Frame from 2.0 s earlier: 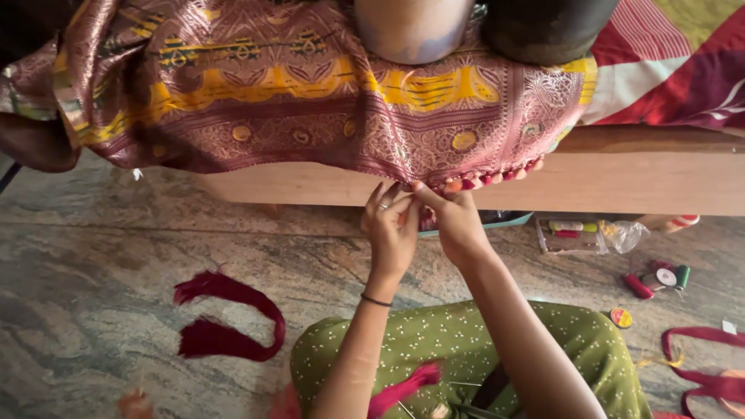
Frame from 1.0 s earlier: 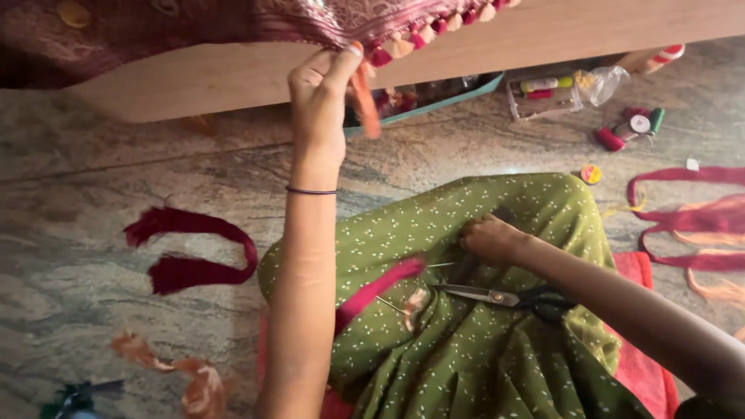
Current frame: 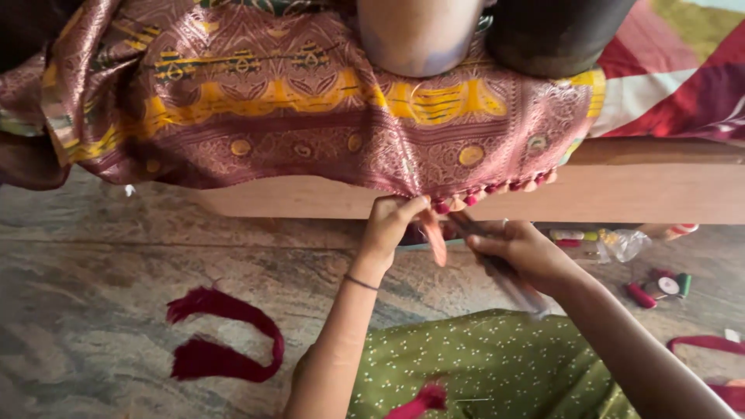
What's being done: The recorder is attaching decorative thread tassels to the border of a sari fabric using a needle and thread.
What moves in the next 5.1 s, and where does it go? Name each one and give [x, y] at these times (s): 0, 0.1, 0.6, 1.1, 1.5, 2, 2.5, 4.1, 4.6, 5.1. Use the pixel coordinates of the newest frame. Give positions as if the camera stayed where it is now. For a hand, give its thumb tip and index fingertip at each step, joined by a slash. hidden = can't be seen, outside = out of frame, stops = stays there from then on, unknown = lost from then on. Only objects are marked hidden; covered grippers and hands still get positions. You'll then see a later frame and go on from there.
orange silk thread bundle: [434, 237] [429, 234] [420, 250] [413, 219] [410, 250] [409, 247] hidden hidden [415, 239] [418, 227]
dark brown comb: [498, 265] [509, 257] [496, 267] [472, 372] stops
sewing needle with thread: hidden hidden hidden hidden hidden hidden hidden [463, 231] [511, 270] [596, 338]
left hand: [423, 199]/[430, 212] [426, 202]/[433, 215] [419, 200]/[425, 221] [411, 221]/[422, 218] [407, 216]/[392, 200] [408, 209]/[413, 221] [414, 209]/[413, 221] [413, 210]/[414, 209] [417, 206]/[415, 204] [415, 201]/[413, 204]
right hand: [471, 241]/[469, 245] [467, 223]/[461, 229] [453, 247]/[439, 240] [439, 242]/[429, 222] [410, 218]/[399, 223] [415, 230]/[408, 224] [403, 113]/[399, 114] [479, 244]/[469, 247] unknown

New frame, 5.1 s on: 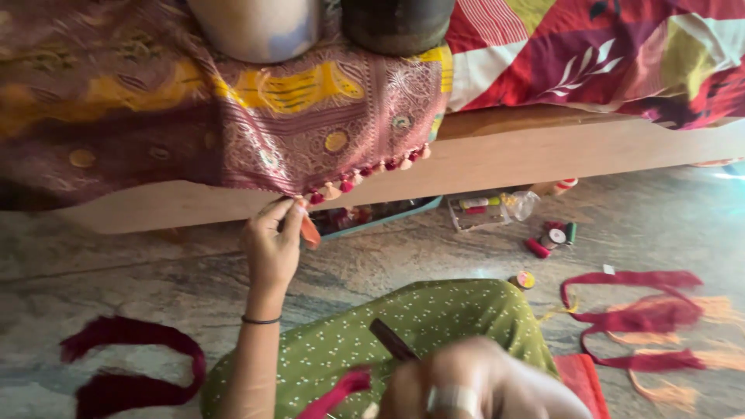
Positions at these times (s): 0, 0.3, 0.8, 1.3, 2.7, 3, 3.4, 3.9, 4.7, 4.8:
orange silk thread bundle: [309, 228] [313, 239] [306, 233] [313, 232] [284, 246] [294, 217] [291, 217] [289, 218] stops
sewing needle with thread: [429, 334] [486, 401] hidden hidden hidden hidden hidden hidden hidden hidden
left hand: [300, 202]/[302, 204] [301, 203]/[302, 202] [296, 201]/[299, 204] [311, 204]/[318, 202] [293, 223]/[293, 221] [291, 220]/[296, 219] [290, 221]/[294, 218] [293, 222]/[291, 217] [283, 219]/[292, 221] [282, 222]/[287, 218]
right hand: outside [503, 346]/[493, 363] [424, 371]/[404, 372] [401, 390]/[384, 369] [281, 201]/[285, 197] [300, 217]/[289, 210] [317, 223]/[309, 216] [269, 206]/[270, 205] [329, 227]/[316, 220] [318, 223]/[298, 218]

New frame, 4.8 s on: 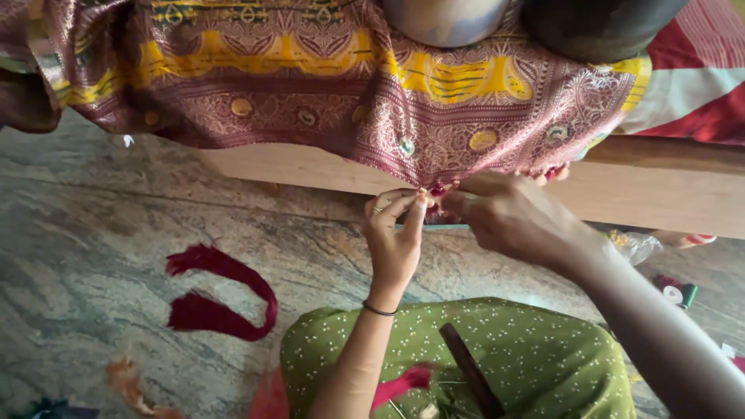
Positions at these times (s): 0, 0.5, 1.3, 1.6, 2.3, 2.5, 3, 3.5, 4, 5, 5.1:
orange silk thread bundle: [424, 197] [423, 198] [416, 211] [427, 226] [428, 227] [437, 229] [426, 226] [436, 228] [433, 235] [431, 223] [432, 222]
left hand: [421, 200]/[425, 197] [423, 201]/[425, 198] [432, 196]/[426, 196] [427, 196]/[426, 201] [432, 199]/[430, 203] [437, 208]/[416, 202] [425, 188]/[423, 187] [442, 191]/[436, 186] [437, 186]/[432, 185] [439, 187]/[439, 184] [439, 191]/[438, 184]
right hand: [465, 210]/[445, 200] [423, 197]/[411, 187] [444, 197]/[439, 187] [448, 204]/[442, 179] [446, 199]/[439, 197] [444, 194]/[438, 196] [456, 200]/[453, 196] [455, 195]/[460, 191] [440, 199]/[449, 184] [452, 196]/[453, 197] [459, 187]/[459, 185]

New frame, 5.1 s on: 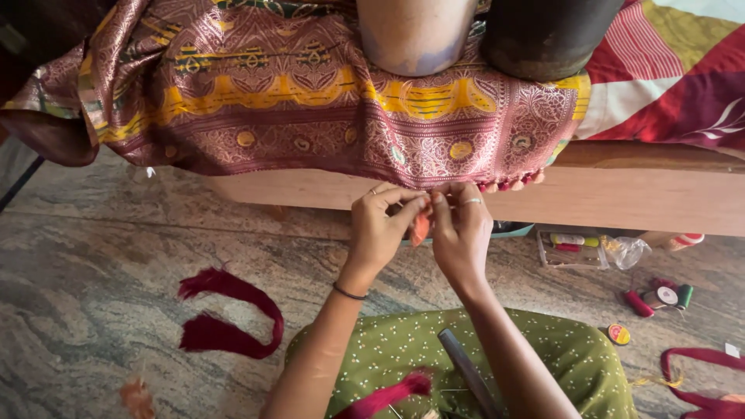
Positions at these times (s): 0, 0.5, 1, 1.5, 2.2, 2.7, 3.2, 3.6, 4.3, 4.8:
orange silk thread bundle: [419, 228] [411, 236] [414, 218] [419, 223] [420, 229] [419, 221] [425, 225] [424, 231] [443, 222] [438, 226]
left hand: [422, 200]/[422, 193] [402, 189]/[399, 188] [409, 192]/[404, 190] [417, 193]/[411, 189] [419, 193]/[417, 191] [408, 190]/[405, 187] [414, 182]/[408, 205] [427, 186]/[435, 207] [424, 199]/[434, 187] [444, 191]/[423, 197]
right hand: [441, 195]/[441, 193] [418, 191]/[421, 179] [420, 191]/[425, 176] [424, 191]/[421, 182] [439, 198]/[437, 197] [444, 197]/[444, 197] [459, 187]/[455, 189] [461, 187]/[457, 184] [474, 250]/[472, 249] outside

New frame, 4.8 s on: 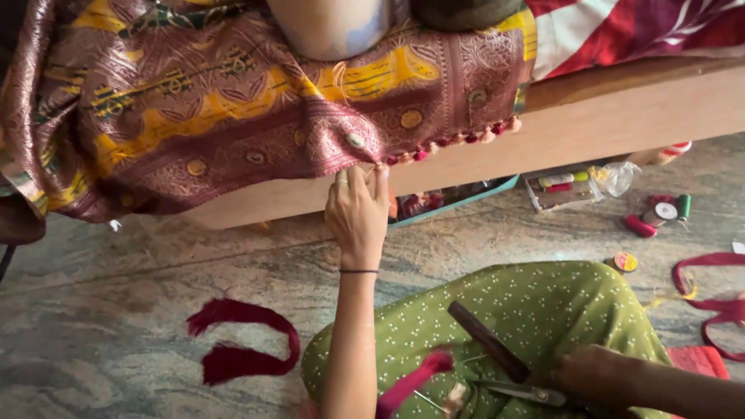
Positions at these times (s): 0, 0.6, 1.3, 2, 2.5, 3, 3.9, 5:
orange silk thread bundle: [391, 205] [382, 200] [382, 200] [382, 200] [380, 218] [379, 215] [374, 185] [379, 228]
black-handled scissors: [545, 396] [545, 396] [543, 408] [514, 314] [453, 259] [459, 259] [475, 245] [465, 194]
left hand: [382, 169]/[364, 181] [363, 193]/[364, 192] [373, 193]/[371, 191] [359, 198]/[363, 197] [349, 195]/[353, 201] [351, 198]/[351, 204] [363, 164]/[375, 172] [371, 199]/[385, 204]
right hand: [575, 394]/[561, 385] [592, 388]/[574, 367] outside [531, 344]/[536, 343] [485, 292]/[488, 299] [488, 291]/[496, 298] [502, 280]/[512, 288] [493, 239]/[498, 198]

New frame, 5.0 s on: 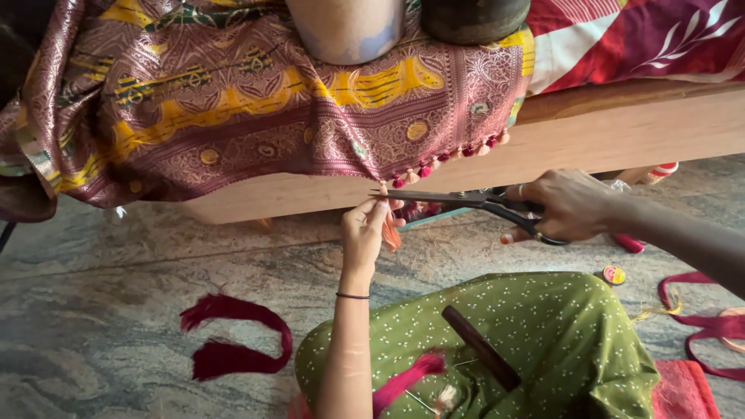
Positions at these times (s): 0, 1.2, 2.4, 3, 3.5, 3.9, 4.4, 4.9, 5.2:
orange silk thread bundle: [390, 229] [386, 234] [486, 301] [505, 288] [520, 303] [520, 303] [520, 303] [520, 303] [535, 301]
black-handled scissors: [475, 200] [498, 237] hidden hidden hidden hidden hidden hidden outside
left hand: [383, 201]/[396, 207] [379, 204]/[388, 204] [376, 218]/[380, 214] [359, 179]/[348, 172] [344, 179]/[350, 181] [353, 180]/[358, 184] [372, 187]/[379, 189] [402, 185]/[398, 189] [402, 189]/[400, 190]
right hand: [501, 244]/[506, 207] [517, 279]/[544, 260] [518, 323]/[519, 323] [545, 300]/[541, 290] [360, 193]/[362, 181] [411, 179]/[407, 174] [403, 180]/[412, 168] [508, 272]/[514, 257] [581, 328]/[579, 327]

